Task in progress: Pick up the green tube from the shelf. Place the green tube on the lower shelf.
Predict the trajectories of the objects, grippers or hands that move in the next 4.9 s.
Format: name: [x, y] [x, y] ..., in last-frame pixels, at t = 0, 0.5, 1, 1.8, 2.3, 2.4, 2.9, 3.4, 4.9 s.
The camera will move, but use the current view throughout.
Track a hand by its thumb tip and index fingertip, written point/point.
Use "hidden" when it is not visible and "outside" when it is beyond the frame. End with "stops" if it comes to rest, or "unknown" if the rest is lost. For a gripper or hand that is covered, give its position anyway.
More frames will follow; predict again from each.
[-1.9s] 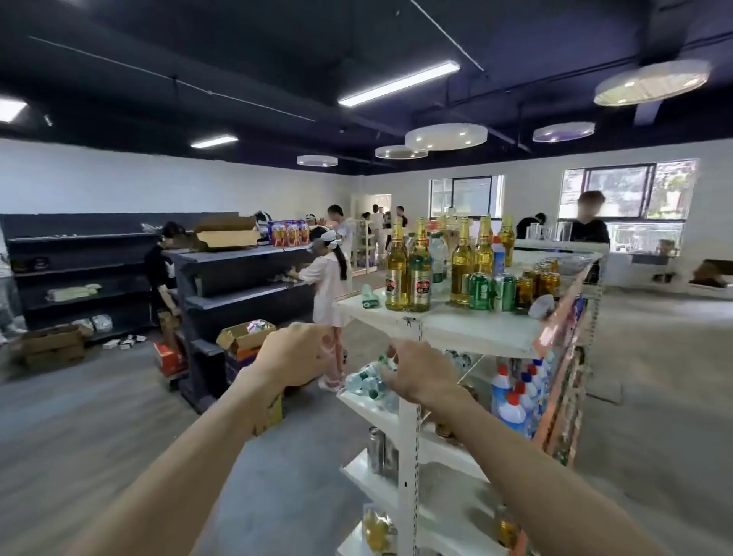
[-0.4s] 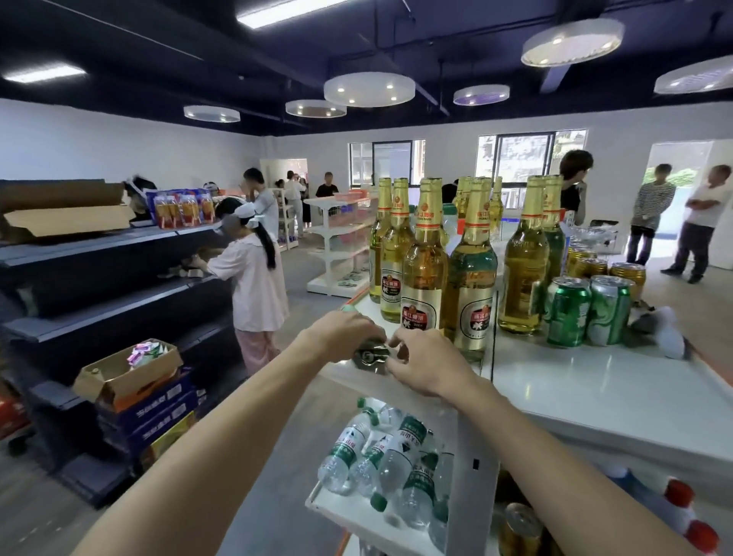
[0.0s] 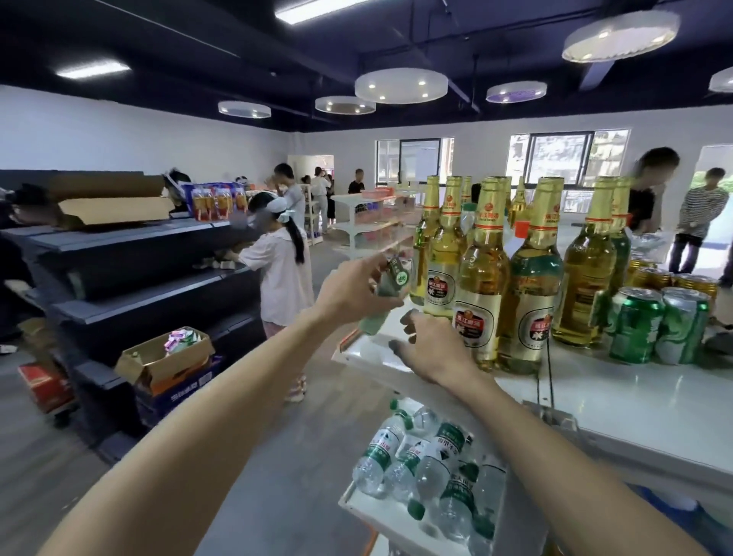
green tube: [384, 296] [251, 287] [109, 329] [77, 310] [116, 277] [116, 276] [96, 264] [103, 258] [89, 281]
left hand: [405, 304]/[393, 268] [269, 282]/[239, 268] [105, 319]/[101, 305] [75, 307]/[78, 300] [115, 274]/[113, 273] [115, 274]/[113, 273] [96, 262]/[95, 262] [103, 258]/[102, 258] [87, 285]/[83, 286]
right hand: [387, 341]/[401, 323] [241, 320]/[253, 304] [112, 368]/[133, 343] [80, 335]/[90, 323] [119, 298]/[125, 288] [117, 296]/[124, 287] [100, 282]/[107, 275] [107, 275]/[113, 271] [91, 295]/[96, 293]

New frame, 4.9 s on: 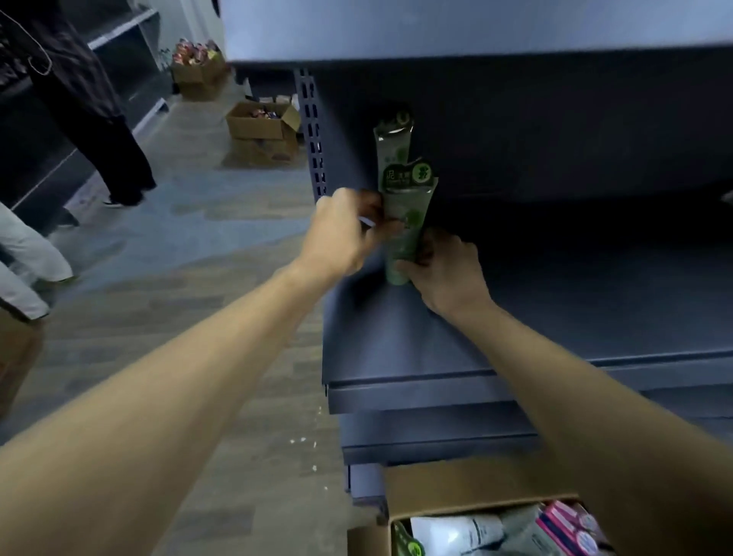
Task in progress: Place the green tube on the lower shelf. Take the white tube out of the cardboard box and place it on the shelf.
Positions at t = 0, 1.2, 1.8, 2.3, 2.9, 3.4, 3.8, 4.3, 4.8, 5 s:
green tube: [405, 224] [394, 179] stops
left hand: [397, 224]/[383, 229] [392, 176]/[376, 183] [392, 176]/[378, 182] [378, 196]/[359, 185] [445, 403]/[424, 371] outside/[472, 540] outside outside outside outside
right hand: [395, 258]/[413, 248] [388, 210]/[401, 200] [389, 210]/[403, 202] [395, 251]/[420, 240] [541, 436]/[561, 381] outside/[560, 552] outside outside outside outside

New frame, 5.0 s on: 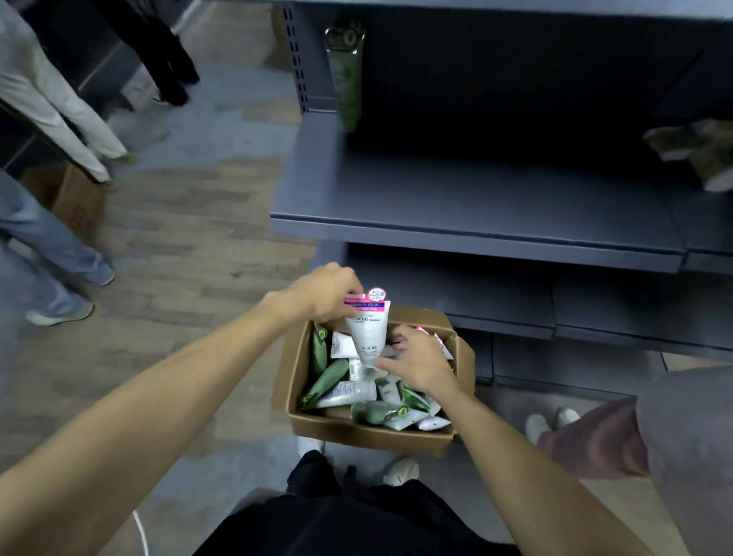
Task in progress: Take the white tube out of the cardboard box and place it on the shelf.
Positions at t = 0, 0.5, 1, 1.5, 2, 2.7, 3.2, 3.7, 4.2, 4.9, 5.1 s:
white tube with pink label: [368, 328] [382, 195] [383, 170] [386, 129] [386, 94] [391, 69] [392, 67] [388, 81] stops
left hand: [355, 312]/[341, 309] [365, 193]/[363, 178] [369, 169]/[368, 164] [373, 139]/[363, 143] [373, 109]/[367, 104] [377, 101]/[377, 78] [381, 103]/[376, 72] [357, 165]/[362, 136] [365, 219]/[370, 201] [400, 371]/[390, 349] [400, 387]/[386, 361]
right hand: [373, 365]/[387, 346] [375, 240]/[392, 223] [371, 212]/[388, 196] [375, 170]/[390, 160] [375, 136]/[389, 122] [381, 110]/[392, 106] [382, 110]/[394, 108] [389, 175]/[412, 155] [412, 240]/[434, 217] [422, 366]/[430, 345] [427, 379]/[433, 359]

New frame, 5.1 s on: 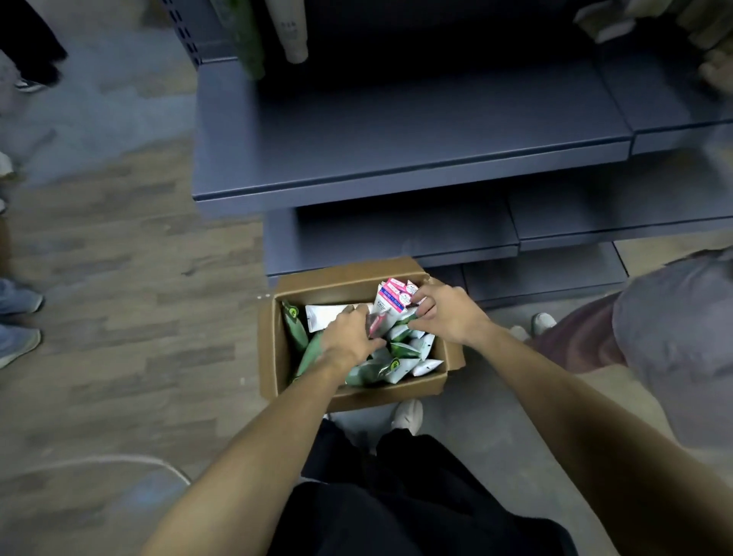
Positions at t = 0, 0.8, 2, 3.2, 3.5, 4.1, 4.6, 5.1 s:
white tube with pink label: [373, 324] [357, 316] [316, 158] [299, 68] [294, 38] [289, 11] [287, 6] [283, 13]
left hand: [385, 342]/[365, 321] [342, 319]/[347, 315] [287, 139]/[283, 131] [281, 57]/[276, 48] [278, 27]/[273, 21] [276, 1]/[267, 12] outside/[261, 2] [290, 57]/[276, 62]
right hand: [410, 328]/[411, 307] [403, 334]/[403, 316] [324, 209]/[333, 177] [303, 119]/[309, 100] [299, 89]/[307, 70] [294, 68]/[304, 49] [292, 63]/[302, 46] [323, 83]/[330, 61]

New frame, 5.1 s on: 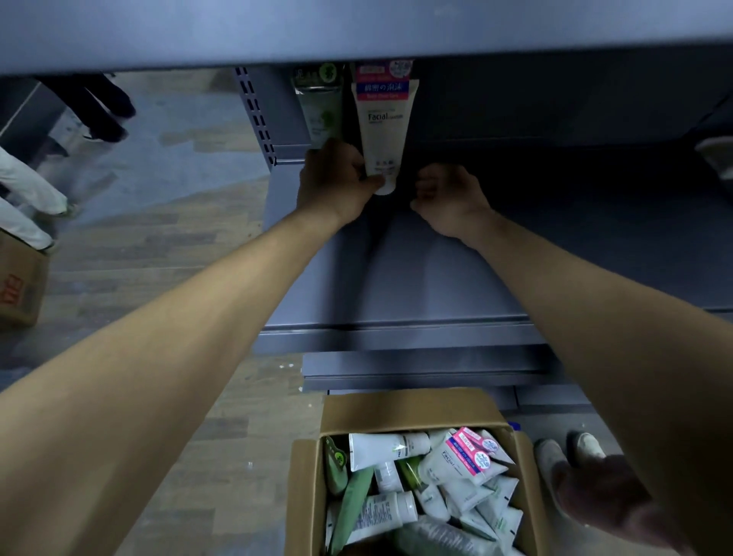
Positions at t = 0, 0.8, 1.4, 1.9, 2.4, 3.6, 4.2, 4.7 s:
white tube with pink label: [455, 459] [455, 459] [455, 459] [459, 463] [444, 459] [429, 398] [442, 298] [433, 251]
left hand: [386, 181]/[366, 181] [486, 268]/[469, 242] [499, 431]/[495, 422] [468, 472]/[474, 444] [446, 459]/[447, 437] [420, 407]/[411, 392] [448, 310]/[423, 275] [430, 248]/[415, 232]
right hand: [414, 204]/[422, 179] [502, 331]/[512, 332] [509, 461]/[522, 455] [503, 504]/[505, 486] [499, 514]/[497, 496] [431, 460]/[435, 411] [436, 361]/[442, 307] [409, 334]/[435, 269]

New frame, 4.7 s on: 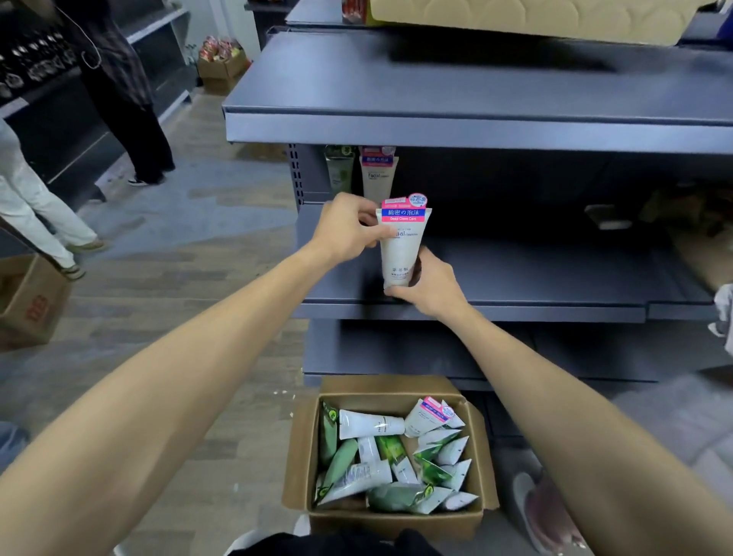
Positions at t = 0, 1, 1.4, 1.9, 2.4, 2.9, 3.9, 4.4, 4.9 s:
white tube with pink label: [401, 242] [384, 233] [382, 217] [380, 200] [380, 197] [379, 209] stops
left hand: [396, 231]/[390, 225] [379, 220]/[372, 212] [374, 208]/[370, 200] [373, 191]/[367, 187] [373, 186]/[367, 179] [370, 194]/[359, 191] [436, 337]/[424, 317] [445, 409]/[438, 394] [424, 422]/[426, 412]
right hand: [386, 293]/[403, 257] [381, 264]/[395, 244] [378, 247]/[388, 235] [376, 227]/[387, 215] [374, 225]/[388, 212] [378, 242]/[395, 230] [446, 399]/[453, 384] [458, 441]/[463, 428] [458, 460]/[463, 443]

